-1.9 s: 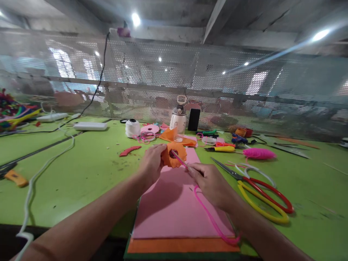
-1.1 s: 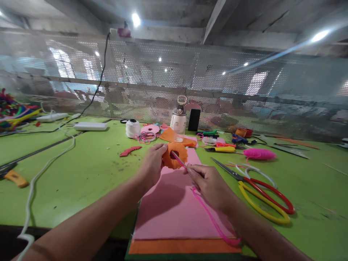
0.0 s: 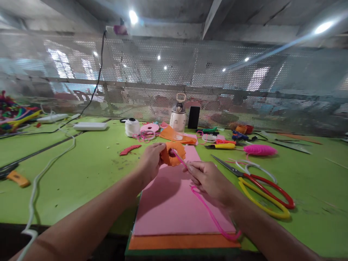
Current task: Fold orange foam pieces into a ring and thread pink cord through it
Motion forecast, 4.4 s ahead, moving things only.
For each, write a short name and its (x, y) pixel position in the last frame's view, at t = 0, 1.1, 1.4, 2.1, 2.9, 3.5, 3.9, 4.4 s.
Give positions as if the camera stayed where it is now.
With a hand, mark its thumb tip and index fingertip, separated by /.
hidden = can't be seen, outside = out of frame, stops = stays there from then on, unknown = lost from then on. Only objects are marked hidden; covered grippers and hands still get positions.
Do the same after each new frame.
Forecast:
orange foam flower ring: (173, 153) (169, 155) (167, 156) (166, 158) (172, 165) (177, 164) (179, 159) (170, 157)
thin wooden skewer: (184, 165) (188, 164) (187, 165) (184, 166) (188, 160) (192, 157) (200, 166) (190, 163)
left hand: (168, 146)/(171, 147) (169, 151)/(171, 146) (169, 151)/(171, 148) (167, 150)/(168, 150) (171, 158)/(181, 153) (177, 153)/(183, 153) (175, 152)/(183, 155) (166, 150)/(169, 150)
right hand: (186, 164)/(183, 173) (188, 164)/(186, 171) (187, 164)/(186, 173) (187, 167)/(193, 182) (189, 160)/(196, 174) (190, 158)/(197, 172) (193, 154)/(198, 168) (191, 163)/(202, 179)

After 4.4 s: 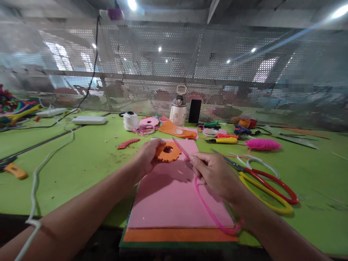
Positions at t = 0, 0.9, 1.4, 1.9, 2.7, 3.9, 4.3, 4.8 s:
orange foam flower ring: (169, 151) (171, 152) (170, 153) (171, 153) (171, 154) (169, 160) (167, 157) (169, 159)
thin wooden skewer: (188, 157) (185, 162) (184, 162) (185, 162) (186, 163) (190, 151) (185, 161) (184, 164)
left hand: (165, 143)/(167, 144) (167, 142)/(168, 145) (167, 143)/(167, 146) (168, 143)/(167, 146) (168, 144)/(170, 146) (173, 151)/(178, 154) (168, 146)/(168, 148) (169, 147)/(171, 150)
right hand: (190, 157)/(201, 173) (188, 161)/(197, 175) (187, 162)/(195, 176) (189, 162)/(195, 177) (192, 163)/(193, 176) (192, 151)/(204, 167) (194, 164)/(205, 177) (195, 168)/(197, 178)

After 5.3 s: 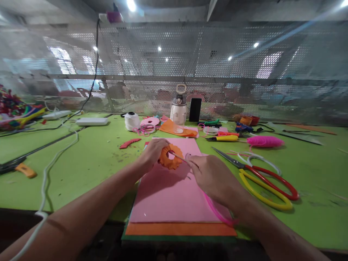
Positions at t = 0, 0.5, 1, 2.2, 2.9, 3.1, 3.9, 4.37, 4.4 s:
orange foam flower ring: (171, 157) (173, 152) (173, 145) (173, 142) (175, 141) (176, 141) (178, 143) (181, 146) (181, 146)
pink cord: (211, 204) (210, 203) (208, 202) (197, 203) (191, 207) (191, 205) (182, 190) (188, 196) (189, 196)
left hand: (169, 145)/(172, 150) (172, 142)/(173, 147) (170, 138)/(171, 139) (168, 130)/(170, 138) (168, 130)/(171, 138) (169, 131)/(171, 139) (167, 136)/(174, 140) (167, 148)/(176, 144) (167, 150)/(176, 145)
right hand: (194, 164)/(191, 170) (188, 158)/(192, 172) (182, 155)/(183, 165) (180, 157)/(180, 167) (179, 158)/(180, 168) (182, 158)/(180, 167) (185, 161)/(181, 167) (188, 166)/(184, 184) (189, 167)/(186, 185)

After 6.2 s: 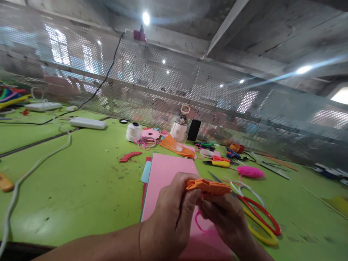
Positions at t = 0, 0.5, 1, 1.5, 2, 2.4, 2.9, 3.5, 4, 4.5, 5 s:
orange foam flower ring: (208, 187) (205, 184) (202, 182) (198, 179) (187, 165) (183, 165) (179, 170) (180, 172) (183, 176) (186, 169) (188, 168)
pink cord: (198, 225) (198, 230) (196, 225) (197, 227) (197, 232) (199, 230) (203, 226) (202, 227) (201, 226) (205, 222) (203, 221)
thin wooden skewer: hidden (199, 196) (199, 193) (197, 191) (192, 184) (196, 182) (206, 180) (205, 178) (205, 174) (210, 167) (209, 166)
left hand: (194, 191)/(204, 188) (192, 185)/(200, 186) (191, 182)/(197, 186) (189, 171)/(193, 179) (185, 161)/(186, 163) (174, 156)/(180, 157) (177, 160)/(183, 159) (177, 163)/(184, 167) (178, 164)/(180, 165) (187, 173)/(187, 167) (186, 174)/(186, 171)
right hand: (200, 202)/(194, 204) (201, 201)/(194, 205) (199, 199)/(191, 198) (198, 195)/(190, 200) (196, 191)/(189, 197) (199, 189)/(192, 193) (208, 185)/(200, 187) (207, 184)/(204, 191) (205, 177)/(203, 183) (210, 173)/(203, 172) (210, 171)/(203, 172)

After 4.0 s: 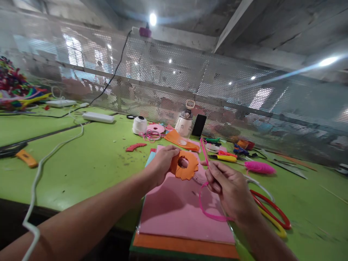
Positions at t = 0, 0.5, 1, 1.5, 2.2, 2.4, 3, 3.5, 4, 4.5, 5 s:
orange foam flower ring: (185, 164) (188, 156) (190, 155) (200, 170) (185, 150) (175, 140) (175, 138) (176, 139) (176, 142) stops
pink cord: (202, 208) (206, 205) (204, 205) (202, 203) (214, 207) (207, 205) (203, 205) (203, 204) (202, 203) (201, 198) (201, 199)
thin wooden skewer: (207, 160) (212, 154) (211, 154) (212, 175) (215, 149) (201, 158) (195, 164) stops
left hand: (180, 152)/(182, 153) (189, 160)/(189, 154) (188, 161)/(188, 158) (190, 176)/(204, 171) (186, 155)/(190, 155) (177, 143)/(180, 142) (179, 141)/(179, 139) (181, 142)/(180, 139) (182, 145)/(181, 142) stops
right hand: (207, 163)/(205, 169) (212, 159)/(206, 160) (212, 158)/(206, 160) (203, 163)/(204, 163) (217, 155)/(210, 166) (208, 162)/(198, 166) (199, 168)/(190, 169) (197, 168)/(192, 176) (197, 169)/(197, 181) stops

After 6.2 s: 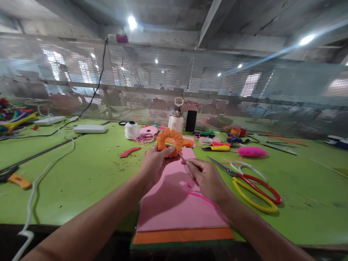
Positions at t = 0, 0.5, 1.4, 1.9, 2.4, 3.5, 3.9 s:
pink cord: (194, 194) (193, 195) (196, 196) (197, 199) (203, 203) (200, 201) (200, 202)
left hand: (176, 147)/(175, 146) (180, 150)/(178, 148) (179, 150)/(177, 148) (178, 147)/(177, 146) (174, 145)/(173, 142) (169, 143)/(169, 140) (167, 142)/(169, 140)
right hand: (185, 162)/(183, 170) (185, 159)/(184, 168) (183, 163)/(182, 174) (182, 164)/(181, 172) (180, 167)/(178, 176) (181, 167)/(180, 179) (182, 167)/(180, 179)

